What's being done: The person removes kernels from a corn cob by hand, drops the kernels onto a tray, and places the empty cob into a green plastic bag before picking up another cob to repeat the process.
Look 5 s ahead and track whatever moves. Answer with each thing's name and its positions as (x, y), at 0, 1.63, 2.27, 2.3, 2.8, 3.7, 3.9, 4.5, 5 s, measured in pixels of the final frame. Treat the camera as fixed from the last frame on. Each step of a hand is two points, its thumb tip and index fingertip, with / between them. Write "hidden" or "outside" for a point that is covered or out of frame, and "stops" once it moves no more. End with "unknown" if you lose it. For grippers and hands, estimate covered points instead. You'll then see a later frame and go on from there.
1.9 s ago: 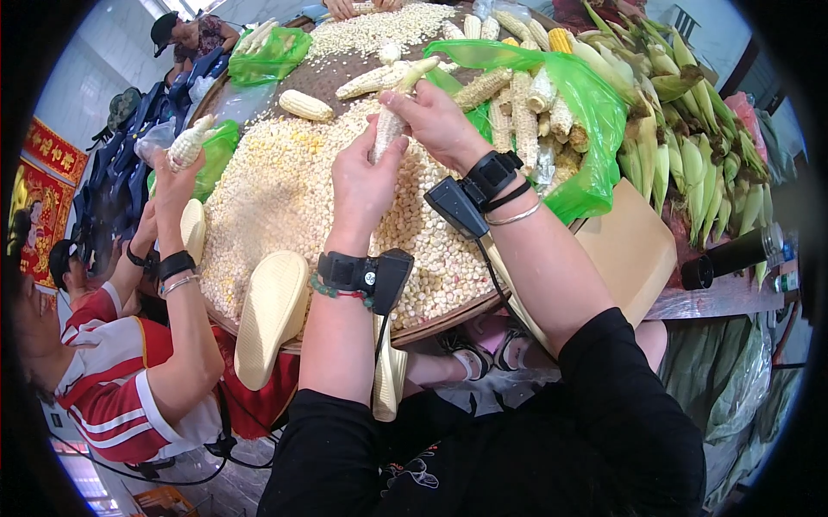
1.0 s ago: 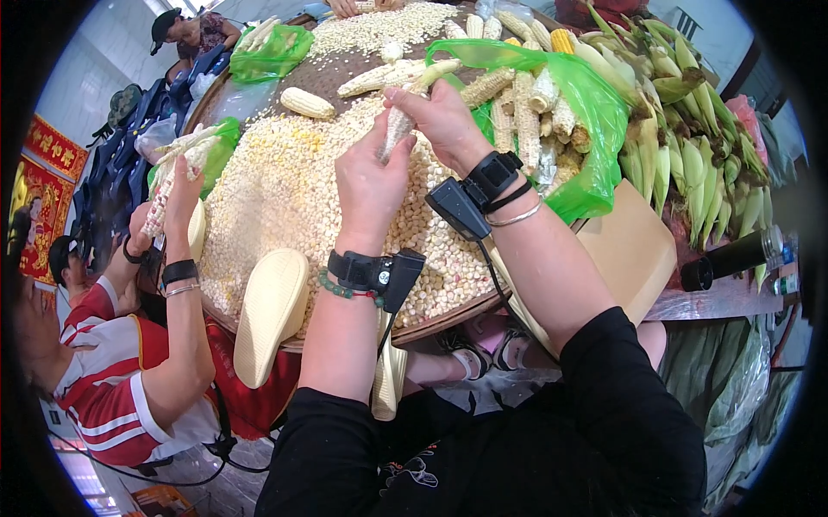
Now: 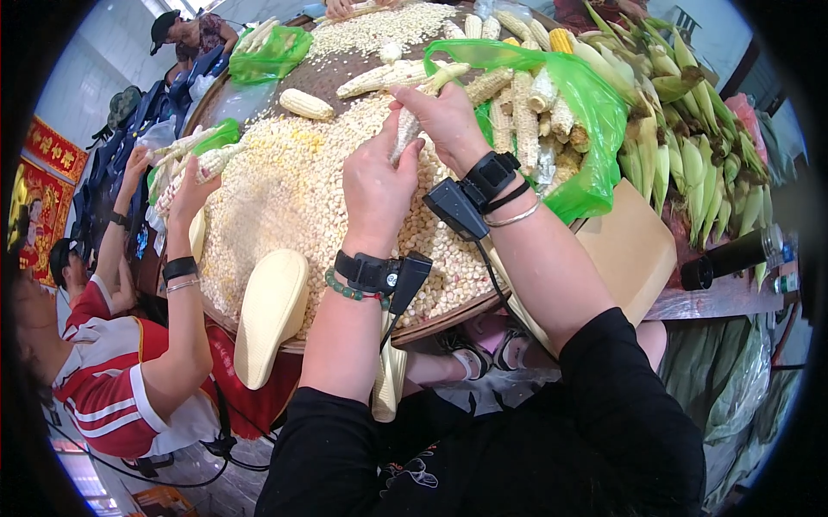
white corn cob with pale green stalk: (415, 111) (414, 111) (409, 111) (410, 111) (402, 108) stops
left hand: (418, 144)/(397, 107) (419, 138)/(405, 128) (414, 136)/(400, 127) (415, 136)/(400, 126) (404, 133)/(400, 148) (409, 135)/(403, 139) (401, 130)/(398, 138) (407, 136)/(402, 148) (406, 136)/(398, 149)

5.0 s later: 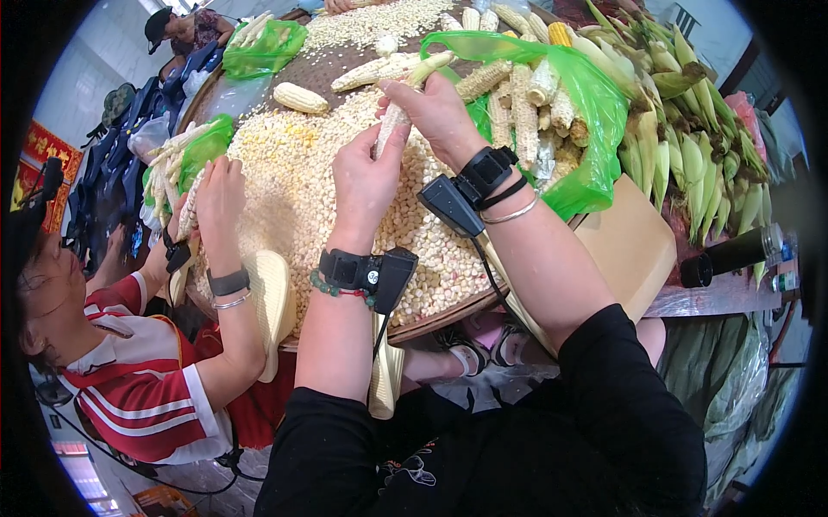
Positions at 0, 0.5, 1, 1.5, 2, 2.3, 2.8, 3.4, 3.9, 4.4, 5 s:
left hand: (403, 129)/(394, 143) (403, 130)/(397, 149) (405, 131)/(397, 140) (406, 131)/(398, 144) (403, 130)/(398, 146) (405, 130)/(397, 146) (399, 135)/(390, 154) (402, 135)/(389, 154) (403, 135)/(389, 156) (406, 136)/(390, 155) (406, 144)/(383, 158)

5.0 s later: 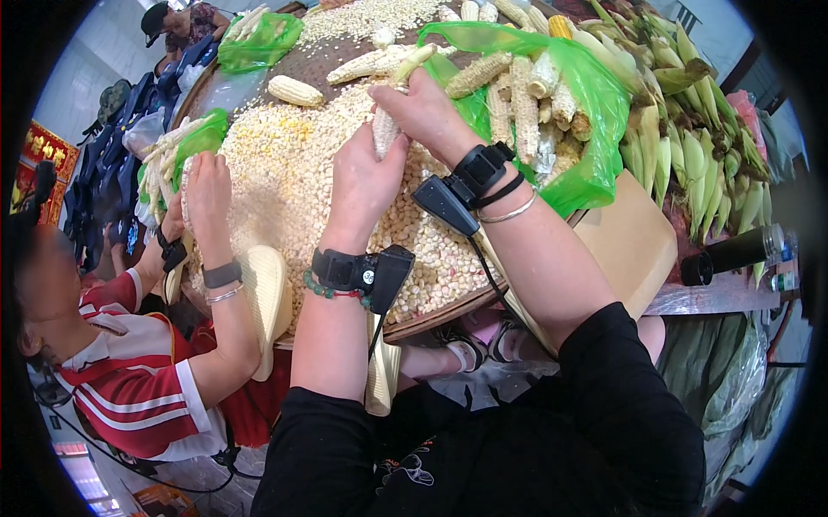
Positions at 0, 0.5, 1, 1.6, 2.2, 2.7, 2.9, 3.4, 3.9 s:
left hand: (402, 137)/(378, 151) (402, 136)/(379, 151) (406, 136)/(382, 147) (403, 133)/(386, 135) (402, 126)/(383, 133) (403, 126)/(386, 133) (399, 125)/(385, 127) (399, 129)/(377, 109) (401, 127)/(383, 111)
right hand: (371, 91)/(379, 84) (370, 92)/(385, 87) (372, 91)/(383, 86) (373, 79)/(373, 82) (387, 56)/(378, 71) (379, 88)/(371, 81) (390, 72)/(377, 69) (382, 74)/(372, 77) (394, 83)/(378, 68)

